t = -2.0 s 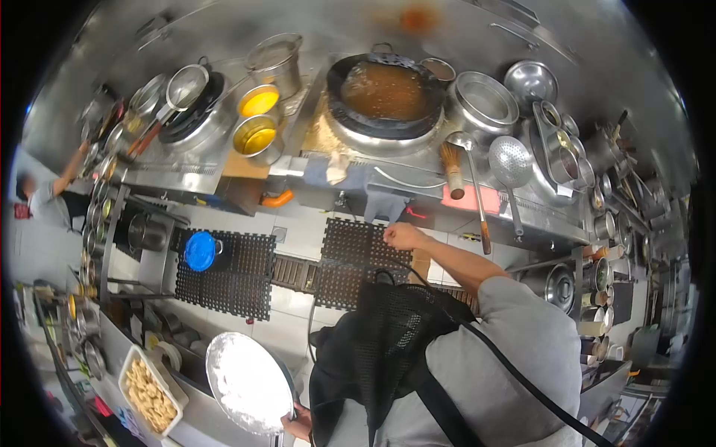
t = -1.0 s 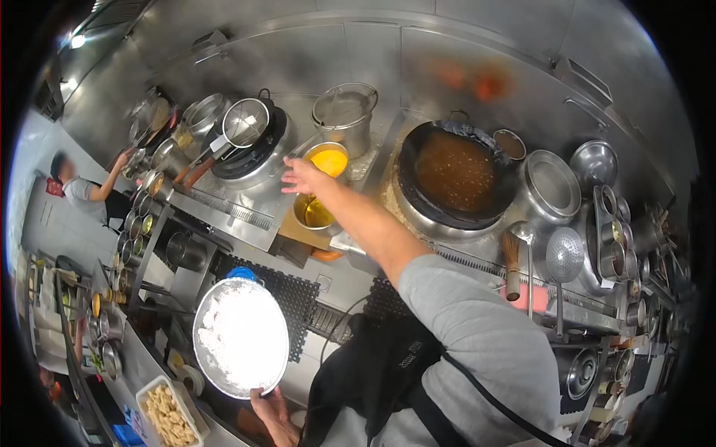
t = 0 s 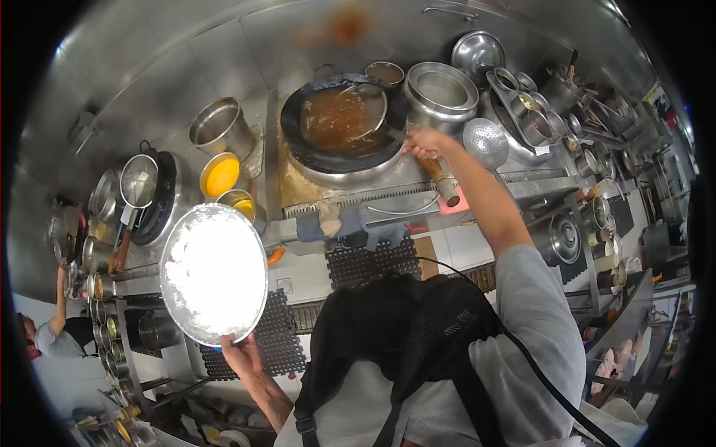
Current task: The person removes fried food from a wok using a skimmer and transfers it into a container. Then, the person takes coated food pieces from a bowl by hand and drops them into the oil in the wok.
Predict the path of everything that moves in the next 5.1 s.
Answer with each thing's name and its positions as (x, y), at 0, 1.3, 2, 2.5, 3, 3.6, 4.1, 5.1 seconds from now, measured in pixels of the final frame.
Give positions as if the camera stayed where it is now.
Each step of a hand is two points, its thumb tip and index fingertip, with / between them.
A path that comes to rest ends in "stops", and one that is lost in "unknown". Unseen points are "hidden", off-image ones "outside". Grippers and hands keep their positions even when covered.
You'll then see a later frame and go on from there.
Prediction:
metal bowl of flour-coated food: (214, 275) (256, 254) (232, 297) (243, 282) (299, 235) (314, 206) (308, 214) (321, 200)
wire mesh skimmer: (359, 111) (438, 127) (221, 111) (212, 110) stops
left hand: (230, 334)/(231, 323) (248, 318)/(250, 302) (246, 359)/(244, 344) (257, 342)/(260, 329) (287, 293)/(287, 277) (307, 266)/(307, 255) (311, 274)/(310, 266) (316, 257)/(316, 247)
right hand: (407, 145)/(406, 151) (451, 194)/(459, 192) (253, 139)/(250, 143) (251, 180)/(250, 174) (320, 206)/(312, 183) (317, 183)/(304, 179) (356, 123)/(350, 121) (294, 185)/(276, 175)

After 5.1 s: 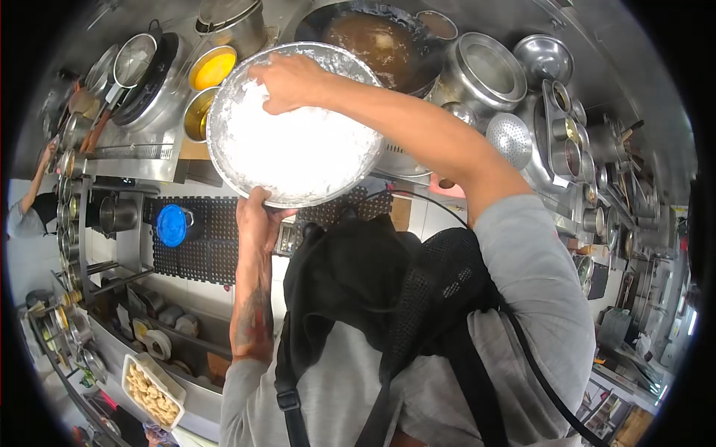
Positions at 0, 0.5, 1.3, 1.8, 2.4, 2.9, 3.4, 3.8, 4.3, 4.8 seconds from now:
metal bowl of flour-coated food: (295, 126) (298, 126) (278, 139) (288, 134) (278, 128) (277, 144) (283, 140) (276, 145) (288, 142) (307, 151)
handful of coated food pieces: hidden (281, 67) (336, 14) hidden hidden hidden hidden hidden hidden hidden
handful of coated food pieces: hidden hidden hidden (305, 86) (369, 23) (340, 16) hidden hidden hidden hidden
handful of coated food pieces: hidden hidden hidden hidden hidden hidden (300, 133) (359, 65) hidden hidden
left hand: (265, 190)/(272, 178) (260, 190)/(271, 183) (255, 211)/(258, 195) (254, 194)/(262, 179) (243, 193)/(251, 180) (251, 211)/(254, 196) (249, 200)/(255, 184) (244, 208)/(249, 193) (263, 208)/(264, 188) (269, 201)/(281, 187)
right hand: (272, 100)/(257, 83) (276, 80)/(275, 67) (334, 24)/(336, 11) (313, 98)/(298, 86) (368, 25)/(371, 8) (356, 23)/(336, 10) (311, 141)/(291, 128) (358, 73)/(362, 57) (274, 107)/(298, 84) (278, 165)/(269, 139)

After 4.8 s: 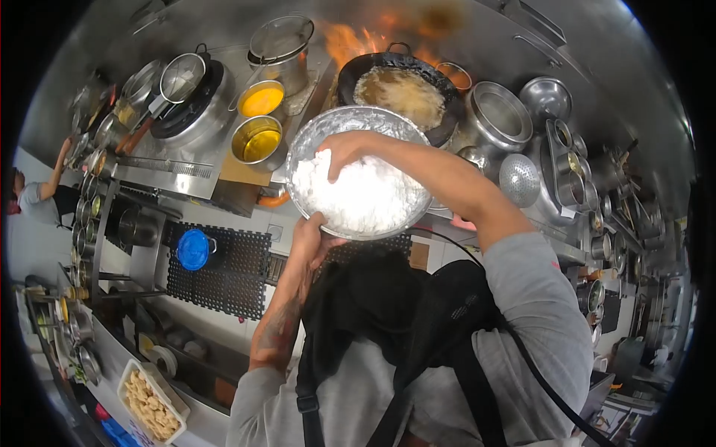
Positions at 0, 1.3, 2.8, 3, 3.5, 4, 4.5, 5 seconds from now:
metal bowl of flour-coated food: (359, 174) (339, 154) (346, 165) (345, 165) (328, 177) (331, 166) (359, 165) (355, 162)
handful of coated food pieces: hidden hidden (347, 163) (340, 119) (369, 88) hidden hidden hidden
left hand: (325, 214)/(332, 206) (315, 202)/(319, 198) (315, 209)/(319, 202) (316, 211)/(318, 203) (304, 226)/(306, 220) (307, 217)/(304, 207) (328, 210)/(331, 199) (325, 207)/(324, 197)
right hand: (334, 184)/(322, 163) (331, 135)/(314, 124) (363, 166)/(344, 156) (352, 133)/(337, 122) (378, 86)/(370, 81) (346, 116)/(334, 106) (322, 160)/(313, 136) (328, 157)/(319, 139)

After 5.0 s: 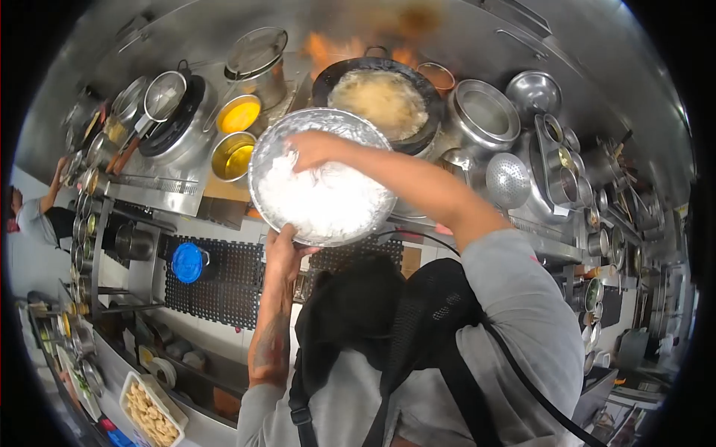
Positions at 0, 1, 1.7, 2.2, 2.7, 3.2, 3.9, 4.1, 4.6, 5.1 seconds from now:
metal bowl of flour-coated food: (322, 178) (305, 177) (311, 185) (305, 180) (314, 173) (294, 181) (296, 185) (307, 186) (316, 184) (299, 185)
handful of coated food pieces: (290, 160) (389, 70) hidden hidden hidden hidden hidden hidden hidden hidden
handful of coated food pieces: hidden hidden hidden hidden (313, 145) (347, 94) hidden hidden hidden hidden
handful of coated food pieces: hidden hidden hidden hidden hidden hidden hidden hidden (294, 156) (371, 117)
left hand: (293, 225)/(294, 215) (280, 227)/(281, 219) (285, 230)/(287, 220) (273, 234)/(280, 223) (285, 225)/(288, 218) (272, 235)/(274, 227) (270, 242)/(273, 230) (279, 239)/(283, 227) (286, 233)/(287, 220) (272, 234)/(273, 226)
right hand: (296, 174)/(289, 155) (394, 76)/(387, 64) (351, 178)/(325, 164) (342, 191)/(304, 167) (327, 159)/(304, 140) (359, 93)/(352, 86) (333, 170)/(314, 168) (331, 155)/(314, 144) (302, 166)/(287, 154) (379, 113)/(375, 110)

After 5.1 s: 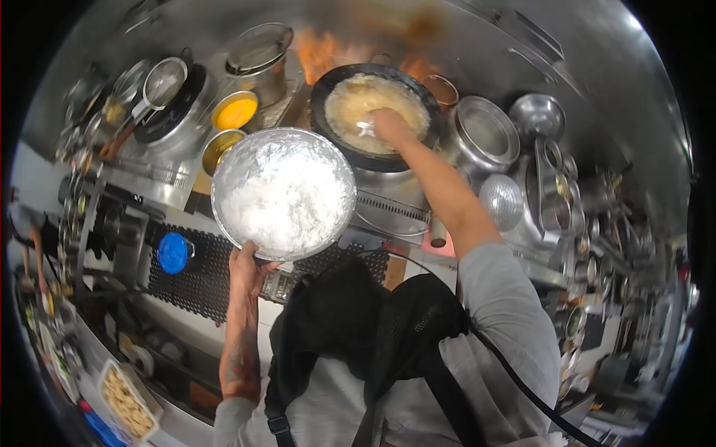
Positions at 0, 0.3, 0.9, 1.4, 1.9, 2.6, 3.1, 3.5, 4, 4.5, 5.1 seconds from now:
metal bowl of flour-coated food: (284, 194) (281, 195) (309, 204) (301, 186) (307, 183) (300, 185) (304, 189) (304, 179) (291, 178) (290, 190) (304, 186)
handful of coated food pieces: hidden hidden (304, 178) (314, 144) (369, 109) hidden hidden hidden hidden hidden hidden
handful of coated food pieces: hidden hidden hidden hidden hidden hidden hidden (348, 94) (347, 57) hidden hidden
left hand: (253, 242)/(255, 233) (254, 245)/(256, 234) (272, 245)/(280, 235) (264, 231)/(270, 221) (271, 232)/(276, 223) (267, 235)/(270, 221) (267, 237)/(269, 223) (271, 231)/(274, 221) (262, 235)/(266, 226) (252, 238)/(259, 224) (265, 233)/(269, 221)
right hand: (375, 125)/(372, 121) (341, 143)/(330, 138) (320, 196)/(295, 174) (318, 167)/(301, 140) (364, 118)/(360, 106) (316, 180)/(287, 171) (321, 202)/(303, 183) (354, 107)/(344, 95) (355, 68)/(342, 57) (327, 149)/(305, 146) (336, 140)/(323, 125)

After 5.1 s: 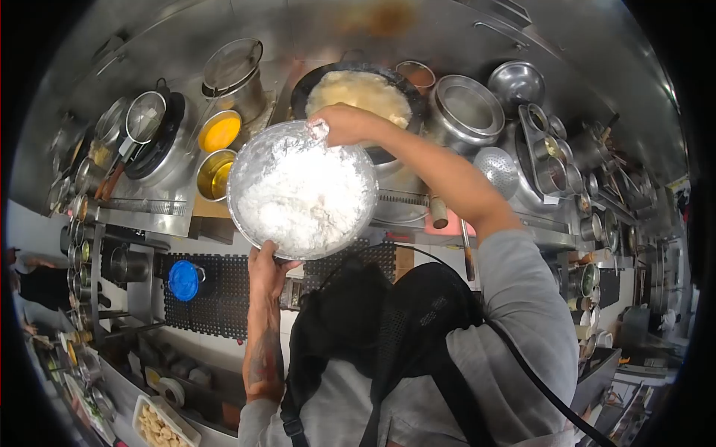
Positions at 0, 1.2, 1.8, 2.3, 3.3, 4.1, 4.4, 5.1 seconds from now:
metal bowl of flour-coated food: (302, 190) (285, 206) (280, 209) (282, 191) (267, 206) (275, 208) (285, 210) (272, 197)
handful of coated food pieces: (319, 130) (345, 57) hidden hidden hidden hidden hidden hidden
handful of coated food pieces: hidden hidden hidden (270, 145) (336, 120) hidden hidden hidden
handful of coated food pieces: hidden hidden hidden hidden hidden (272, 167) (263, 184) hidden
left hand: (273, 242)/(274, 230) (267, 260)/(267, 250) (264, 261)/(266, 247) (258, 245)/(259, 233) (256, 264)/(256, 254) (253, 263)/(256, 249) (259, 260)/(263, 248) (250, 253)/(252, 241)
right hand: (326, 141)/(310, 129) (354, 62)/(338, 46) (291, 228)/(287, 198) (283, 159)/(267, 143) (341, 103)/(332, 94) (281, 177)/(273, 162) (273, 188)/(263, 175) (369, 78)/(366, 76)

